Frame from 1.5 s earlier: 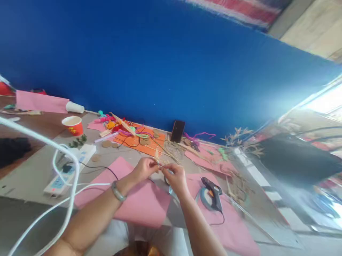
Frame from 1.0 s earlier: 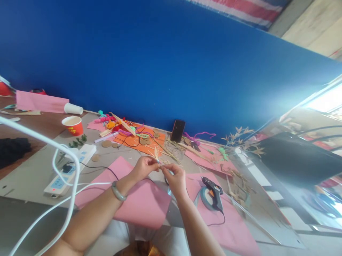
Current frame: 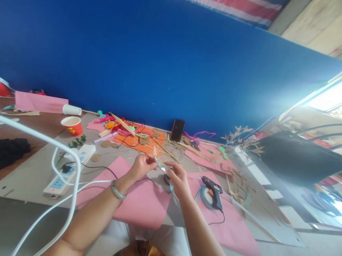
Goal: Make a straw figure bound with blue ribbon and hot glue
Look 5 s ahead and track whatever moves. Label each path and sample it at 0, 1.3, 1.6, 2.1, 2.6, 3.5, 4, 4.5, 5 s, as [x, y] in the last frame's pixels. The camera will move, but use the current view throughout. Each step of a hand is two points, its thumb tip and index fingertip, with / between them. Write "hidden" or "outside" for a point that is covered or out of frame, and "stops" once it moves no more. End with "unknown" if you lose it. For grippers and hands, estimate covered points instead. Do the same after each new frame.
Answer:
light blue ribbon: [165, 172] [176, 187] [175, 188] [175, 188] [176, 188] [171, 184] [167, 184] [163, 183] [162, 183]
black hot glue gun: [213, 189] [213, 189] [213, 189] [213, 189] [215, 190] [225, 184] [218, 185] [182, 186] [176, 183]
right hand: [166, 167]/[165, 166] [185, 185]/[185, 185] [206, 189]/[203, 195] [204, 194]/[201, 199] [213, 196]/[222, 193] [222, 194]/[235, 191] [204, 196]/[205, 193] [177, 195]/[173, 194] [169, 190]/[174, 204]

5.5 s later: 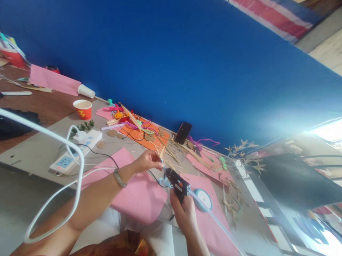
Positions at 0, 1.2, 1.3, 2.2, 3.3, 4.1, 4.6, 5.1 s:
black hot glue gun: [178, 183] [178, 185] [179, 185] [181, 185] [179, 185] [179, 185] [191, 190] [215, 199]
right hand: [172, 190]/[174, 203] [173, 190]/[170, 194] [172, 191]/[170, 194] [173, 190]/[174, 202] [171, 189]/[172, 204] [172, 189]/[173, 204] [183, 193]/[180, 198] [207, 200]/[210, 209]

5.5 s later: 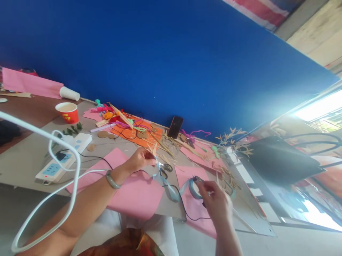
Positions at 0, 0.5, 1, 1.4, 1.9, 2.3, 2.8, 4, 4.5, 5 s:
light blue ribbon: [162, 180] [161, 179] [165, 182] [161, 184] [158, 163] [158, 162] [157, 162] [158, 164] [156, 165] [156, 169]
left hand: [157, 163]/[156, 162] [158, 163]/[155, 161] [156, 163]/[153, 163] [154, 161]/[153, 161] [154, 159]/[151, 158] [155, 157]/[152, 156] [154, 155]/[150, 154] [156, 155]/[151, 154] stops
right hand: [198, 182]/[201, 185] [160, 166]/[160, 167] [161, 163]/[162, 166] [159, 164]/[157, 165] [157, 167]/[153, 163] [155, 167]/[153, 161] [152, 166]/[152, 159] [156, 160]/[154, 159] [153, 162]/[155, 159] [158, 156]/[158, 158]

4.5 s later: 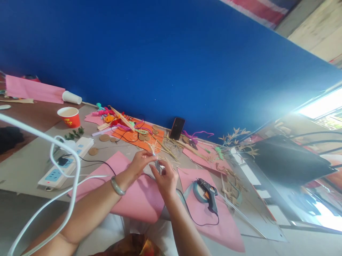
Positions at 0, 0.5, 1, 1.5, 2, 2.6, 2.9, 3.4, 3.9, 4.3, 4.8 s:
left hand: [159, 157]/[154, 157] [159, 158]/[153, 160] [159, 157]/[153, 158] [159, 158]/[152, 158] [160, 159]/[160, 160] [158, 158]/[155, 159] [157, 157]/[153, 159] [157, 158]/[152, 160] [160, 158]/[157, 161] [160, 161]/[158, 162] [158, 158]/[156, 160]
right hand: [155, 165]/[158, 162] [161, 159]/[161, 160] [158, 163]/[156, 163] stops

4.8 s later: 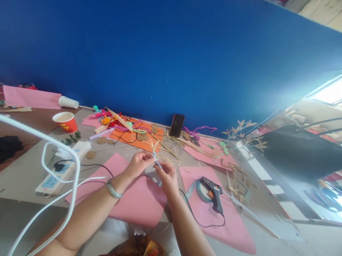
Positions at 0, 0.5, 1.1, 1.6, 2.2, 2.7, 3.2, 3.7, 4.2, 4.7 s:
small straw figure: [154, 151] [154, 152] [154, 153] [156, 154] [160, 158] [165, 156] [167, 156] [165, 157] [163, 157] [160, 154]
light blue ribbon: [158, 167] [158, 174] [160, 175] [161, 177] [161, 179] [162, 178] [162, 178] [162, 178] [163, 179] [162, 176]
left hand: [155, 159]/[153, 160] [157, 162]/[153, 162] [158, 163]/[155, 162] [158, 164]/[154, 158] [160, 166]/[152, 159] [161, 165]/[158, 159] [160, 160]/[160, 164] [160, 166]/[158, 169] [160, 170]/[160, 170] [158, 165]/[156, 166]
right hand: [156, 165]/[156, 164] [159, 162]/[156, 170] [161, 161]/[161, 169] [161, 163]/[162, 168] [159, 164]/[159, 167] [162, 161]/[162, 165] [165, 162]/[164, 165] [163, 163]/[163, 166] [161, 164]/[161, 167] [165, 163]/[162, 161]

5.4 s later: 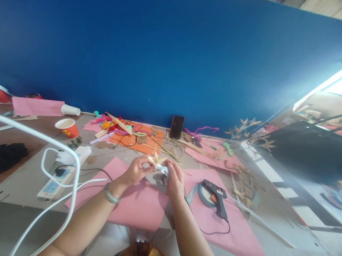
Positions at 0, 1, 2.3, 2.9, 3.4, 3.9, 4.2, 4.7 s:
small straw figure: [156, 159] [152, 153] [154, 155] [149, 156] stops
light blue ribbon: [163, 171] [161, 167] [157, 170] [168, 184] [162, 177] [161, 176] [162, 187] [165, 187]
black-handled scissors: [165, 179] [165, 179] [165, 179] [165, 179] [168, 175] [167, 174] [172, 172] [198, 181]
left hand: [157, 168]/[156, 170] [153, 161]/[152, 160] [155, 167]/[154, 163] [152, 165]/[151, 165] [151, 161]/[151, 164] [151, 162]/[151, 163] [150, 162]/[149, 162] [151, 165]/[150, 164]
right hand: [169, 164]/[166, 161] [171, 164]/[167, 165] [158, 167]/[158, 172] [184, 173]/[183, 173] [173, 175]/[172, 173] [173, 174]/[173, 172] [186, 172]/[184, 176] [188, 171]/[185, 170]

